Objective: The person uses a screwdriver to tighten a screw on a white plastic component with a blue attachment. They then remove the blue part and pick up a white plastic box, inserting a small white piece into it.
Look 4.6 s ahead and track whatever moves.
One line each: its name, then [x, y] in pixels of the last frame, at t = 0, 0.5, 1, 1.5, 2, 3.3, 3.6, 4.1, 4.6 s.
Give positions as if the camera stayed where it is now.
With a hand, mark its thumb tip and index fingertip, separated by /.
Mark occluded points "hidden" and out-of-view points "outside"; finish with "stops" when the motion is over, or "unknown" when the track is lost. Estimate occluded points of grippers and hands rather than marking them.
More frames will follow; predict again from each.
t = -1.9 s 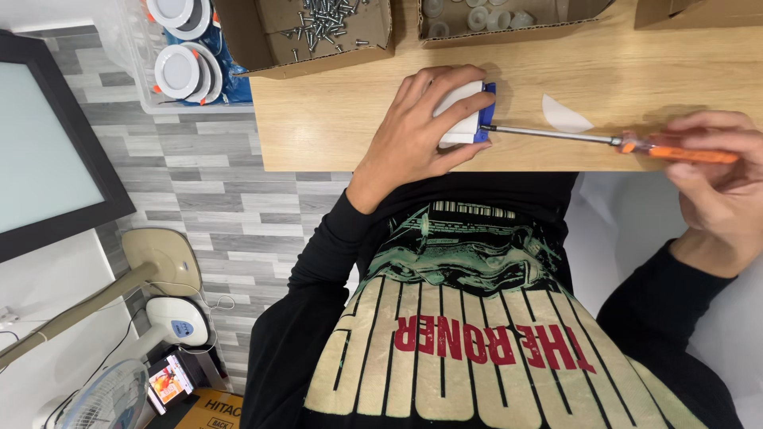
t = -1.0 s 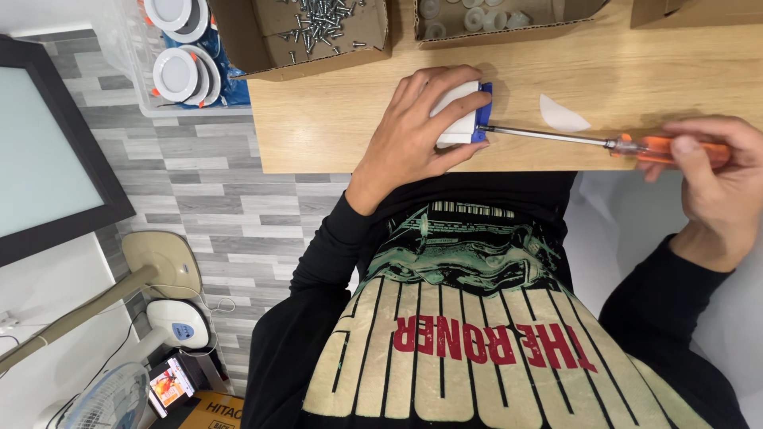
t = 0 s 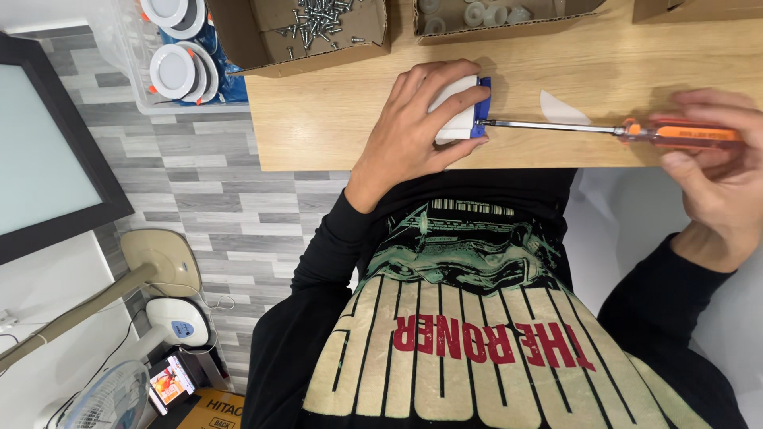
orange-handled screwdriver: [625, 130] [629, 134] [623, 138] [623, 137] [635, 130] [655, 126] [657, 129] [640, 134] [628, 140]
left hand: [488, 134]/[483, 94] [479, 130]/[484, 94] [476, 127]/[482, 96] [478, 125]/[483, 95] [482, 124]/[482, 94] [490, 132]/[468, 77] [490, 142]/[474, 93] [492, 134]/[488, 111] [490, 134]/[497, 113]
right hand: [667, 152]/[694, 111] [677, 153]/[709, 137] [668, 142]/[683, 128] [707, 123]/[691, 115] [681, 151]/[709, 149] outside/[753, 110] outside/[759, 116] [740, 145]/[737, 126] [731, 124]/[698, 127]

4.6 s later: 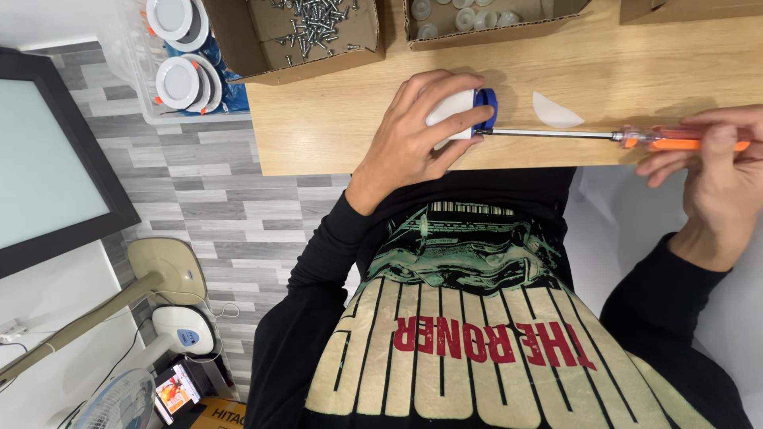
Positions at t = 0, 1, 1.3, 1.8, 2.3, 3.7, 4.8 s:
orange-handled screwdriver: [624, 137] [619, 133] [604, 135] [610, 153] [606, 141] [600, 132] [605, 118]
blue socket with flip lid: [485, 111] [489, 113] [486, 113] [483, 134] [483, 134] [485, 118] [477, 118]
left hand: [484, 133]/[489, 111] [486, 133]/[493, 113] [479, 131]/[488, 111] [474, 146]/[487, 127] [479, 146]/[488, 125] [465, 130]/[484, 113] [463, 129]/[477, 116]
right hand: [725, 118]/[693, 122] [669, 145]/[700, 124] [680, 111]/[652, 113] [642, 184]/[673, 145] [643, 160]/[671, 144] [670, 115]/[653, 111] [634, 140]/[662, 138]

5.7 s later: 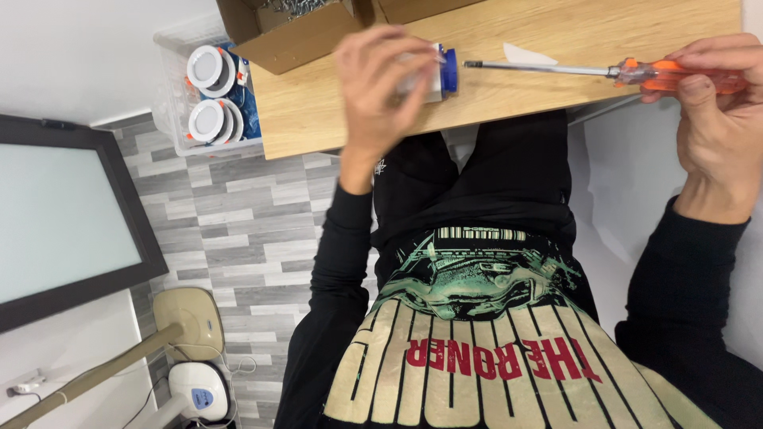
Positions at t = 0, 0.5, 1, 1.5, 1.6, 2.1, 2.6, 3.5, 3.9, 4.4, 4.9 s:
orange-handled screwdriver: [616, 73] [621, 67] [613, 85] [596, 104] [595, 105] stops
white plastic box: [420, 75] [422, 72] [426, 89] stops
blue socket with flip lid: [448, 70] [452, 67] [453, 80] stops
left hand: [433, 68]/[431, 61] [361, 19]/[353, 18] [460, 103]/[443, 61] [460, 112]/[454, 86] [460, 111]/[454, 86] [460, 110]/[458, 94] [457, 107]/[458, 93] [457, 108]/[458, 94] [456, 108]/[456, 96] [453, 105]/[455, 95] [448, 111]/[452, 95]
right hand: [694, 76]/[691, 64] [678, 91]/[692, 66] [680, 91]/[689, 75] [659, 103]/[665, 92] [656, 104]/[663, 92] [645, 99]/[638, 97] [642, 110]/[634, 88] [643, 102]/[647, 87] [651, 98]/[639, 82] [635, 115]/[657, 94] [643, 97]/[653, 89]

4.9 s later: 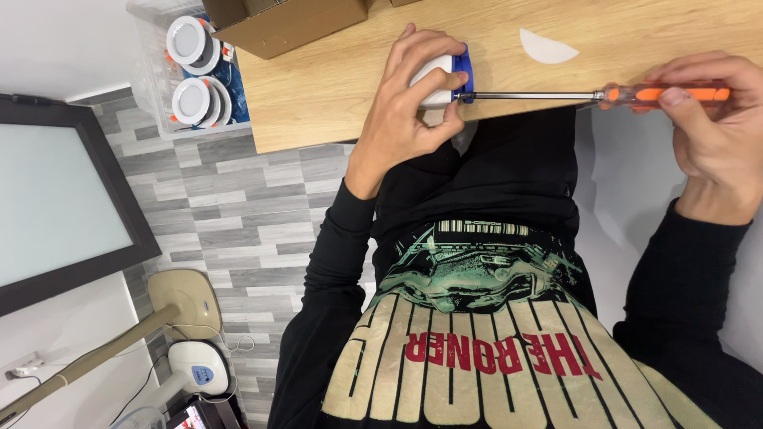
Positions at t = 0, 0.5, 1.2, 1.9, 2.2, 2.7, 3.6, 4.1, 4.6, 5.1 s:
orange-handled screwdriver: [603, 95] [600, 99] [621, 94] [648, 28] [623, 18] [609, 15] outside outside [615, 9] outside
white plastic box: [432, 81] [431, 81] [432, 82] [430, 80] [433, 80] [428, 79] [474, 70] [426, 88] stops
blue socket with flip lid: [463, 73] [462, 73] [460, 75] [462, 77] [458, 75] [462, 74] [505, 56] hidden hidden hidden
left hand: [454, 103]/[460, 87] [452, 101]/[460, 89] [466, 97]/[459, 87] outside [483, 120]/[470, 33] [489, 116]/[461, 51] [531, 105]/[506, 34] unknown
right hand: [662, 89]/[674, 80] [664, 69]/[657, 69] [678, 113]/[708, 107] [693, 44]/[722, 36] [663, 22]/[699, 8] [637, 19]/[662, 3] [540, 35]/[540, 27] unknown

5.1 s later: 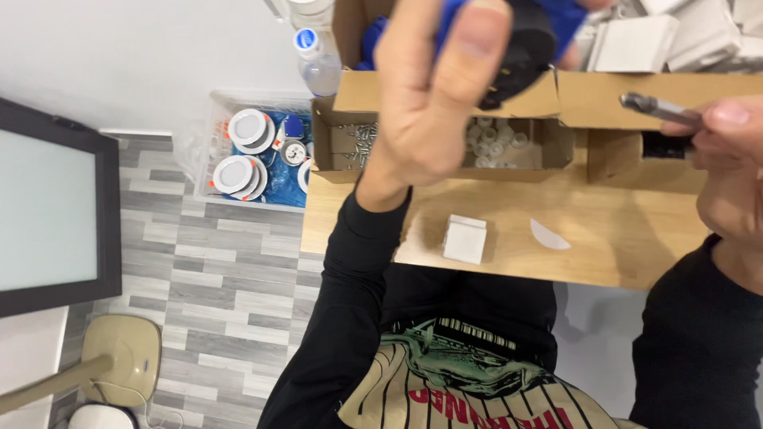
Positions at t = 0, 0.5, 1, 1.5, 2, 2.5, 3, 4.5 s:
orange-handled screwdriver: [697, 119] [638, 83] [611, 68] [612, 69] [613, 58] [592, 67] [618, 95] [752, 36]
blue socket with flip lid: [515, 42] [528, 35] [512, 16] [521, 10] [518, 2] [517, 12] [512, 23] hidden
left hand: [492, 16]/[526, 11] [536, 5]/outside outside outside outside outside outside unknown
right hand: [718, 114]/[699, 130] [661, 78]/[659, 84] [623, 74]/[609, 67] [638, 63]/[608, 66] [614, 47]/[573, 48] [617, 74]/[580, 62] [620, 75]/[582, 85] [691, 45]/outside

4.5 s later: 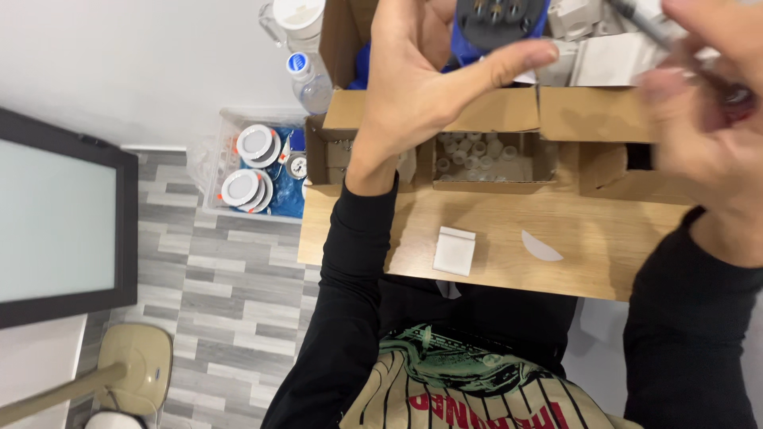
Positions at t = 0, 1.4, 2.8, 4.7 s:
orange-handled screwdriver: [691, 62] [700, 72] [644, 126] [501, 234]
right hand: [651, 66]/[674, 7] [736, 42]/[642, 63] [563, 144]/[620, 63] [468, 276]/[452, 231]

